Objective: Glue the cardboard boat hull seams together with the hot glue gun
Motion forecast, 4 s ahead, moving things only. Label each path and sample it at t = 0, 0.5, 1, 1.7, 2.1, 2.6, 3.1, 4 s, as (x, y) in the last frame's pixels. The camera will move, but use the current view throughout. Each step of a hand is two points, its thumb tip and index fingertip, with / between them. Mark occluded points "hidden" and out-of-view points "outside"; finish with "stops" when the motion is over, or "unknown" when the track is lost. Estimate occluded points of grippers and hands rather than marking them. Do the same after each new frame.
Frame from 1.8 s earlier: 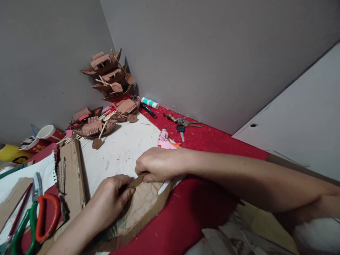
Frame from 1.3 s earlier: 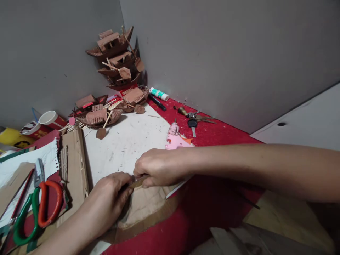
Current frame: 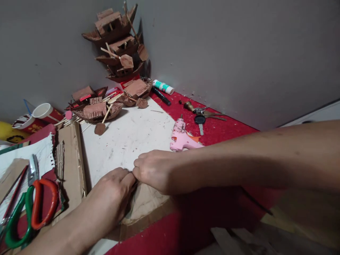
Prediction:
cardboard boat hull: (144, 206) (145, 204) (145, 210) (144, 192) (145, 196) (143, 204) (144, 199) (148, 204)
left hand: (129, 186)/(135, 191) (128, 189)/(131, 194) (128, 187)/(127, 196) (126, 179)/(125, 187) (127, 184)/(129, 188) (128, 186)/(131, 196) (121, 184)/(122, 195) (132, 190)/(136, 196)
right hand: (148, 182)/(145, 183) (146, 183)/(147, 184) (138, 190)/(139, 185) (140, 177)/(137, 173) (142, 177)/(140, 177) (143, 184)/(140, 184) (148, 174)/(151, 176) (146, 184)/(150, 188)

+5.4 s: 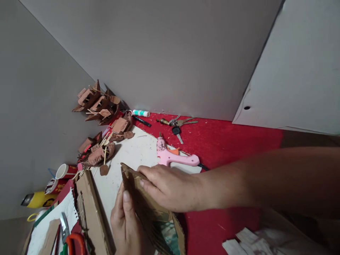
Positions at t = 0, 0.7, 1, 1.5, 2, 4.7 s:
cardboard boat hull: (157, 221) (159, 226) (151, 222) (149, 224) (145, 231) hidden
pink hot glue gun: (169, 156) (169, 156) (169, 156) (168, 157) (184, 120) (133, 168)
left hand: (126, 193)/(128, 176) (124, 192)/(124, 175) (125, 193)/(121, 183) (129, 185)/(130, 180) (130, 188)/(134, 181) unknown
right hand: (141, 182)/(142, 183) (139, 190)/(142, 190) (132, 213)/(146, 194) (181, 165)/(178, 155) (178, 144)/(173, 137) (126, 196)/(98, 193)

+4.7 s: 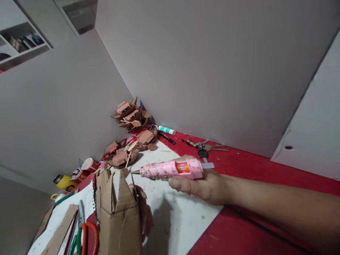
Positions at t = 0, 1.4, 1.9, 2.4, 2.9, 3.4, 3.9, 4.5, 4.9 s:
cardboard boat hull: hidden hidden hidden (114, 224) (115, 224) (116, 225) (135, 225) (157, 226) (171, 232)
pink hot glue gun: (169, 169) (172, 184) (174, 180) (172, 187) (171, 192) (170, 178) (163, 180) (165, 170) (165, 170)
right hand: (168, 184)/(144, 177) (171, 205)/(150, 203) (170, 200)/(144, 192) (172, 210)/(153, 208) (172, 215)/(171, 221) (167, 197)/(147, 194) (163, 185)/(171, 183) (152, 189)/(149, 174) (162, 187)/(164, 192)

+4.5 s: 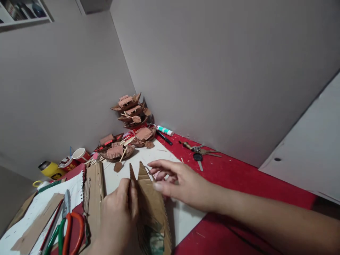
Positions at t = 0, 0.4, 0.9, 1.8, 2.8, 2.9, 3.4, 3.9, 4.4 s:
cardboard boat hull: (152, 220) (166, 226) (175, 228) (174, 227) (171, 227) (172, 228) (174, 231) (175, 232) (178, 234)
left hand: (132, 187)/(134, 191) (147, 192)/(148, 192) (149, 191)/(152, 189) (150, 191)/(151, 190) (145, 192)/(146, 186) (146, 192)/(147, 186) (147, 192)/(150, 188) (150, 193)/(152, 188) (149, 191)/(148, 186)
right hand: (152, 183)/(147, 169) (159, 182)/(161, 188) (160, 179)/(164, 186) (159, 180)/(163, 188) (163, 185)/(164, 189) (163, 185)/(164, 189) (160, 183)/(164, 188) (160, 183)/(163, 190) (160, 186)/(161, 191)

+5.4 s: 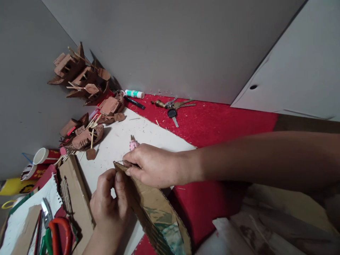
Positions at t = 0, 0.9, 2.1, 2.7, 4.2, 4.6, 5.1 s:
cardboard boat hull: (156, 216) (153, 207) (150, 204) (151, 206) (155, 214) (157, 215) (157, 217)
left hand: (120, 176)/(121, 173) (98, 172)/(106, 175) (121, 176)/(119, 173) (121, 178)/(122, 176) (120, 173)/(119, 171) (120, 175)/(116, 173) (98, 174)/(103, 167)
right hand: (131, 170)/(134, 174) (128, 167)/(133, 169) (128, 166)/(134, 167) (127, 166)/(134, 170) (127, 168)/(132, 173) (128, 170)/(135, 175) (128, 173)/(134, 179)

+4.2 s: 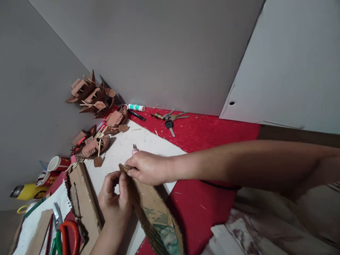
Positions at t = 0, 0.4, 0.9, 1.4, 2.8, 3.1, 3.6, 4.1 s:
cardboard boat hull: (154, 215) (156, 215) (155, 216) (153, 212) (149, 205) (147, 200) (148, 209) hidden
left hand: (124, 178)/(123, 176) (124, 179)/(121, 178) (106, 177)/(110, 172) (127, 182)/(125, 181) (125, 181)/(127, 181) (125, 181)/(129, 184) (90, 185)/(101, 187) (107, 252)/(107, 238)
right hand: (130, 173)/(134, 177) (131, 175)/(136, 179) (131, 178)/(136, 182) (133, 175)/(136, 178) (133, 172)/(135, 176) (133, 176)/(137, 177) (127, 177)/(133, 170) unknown

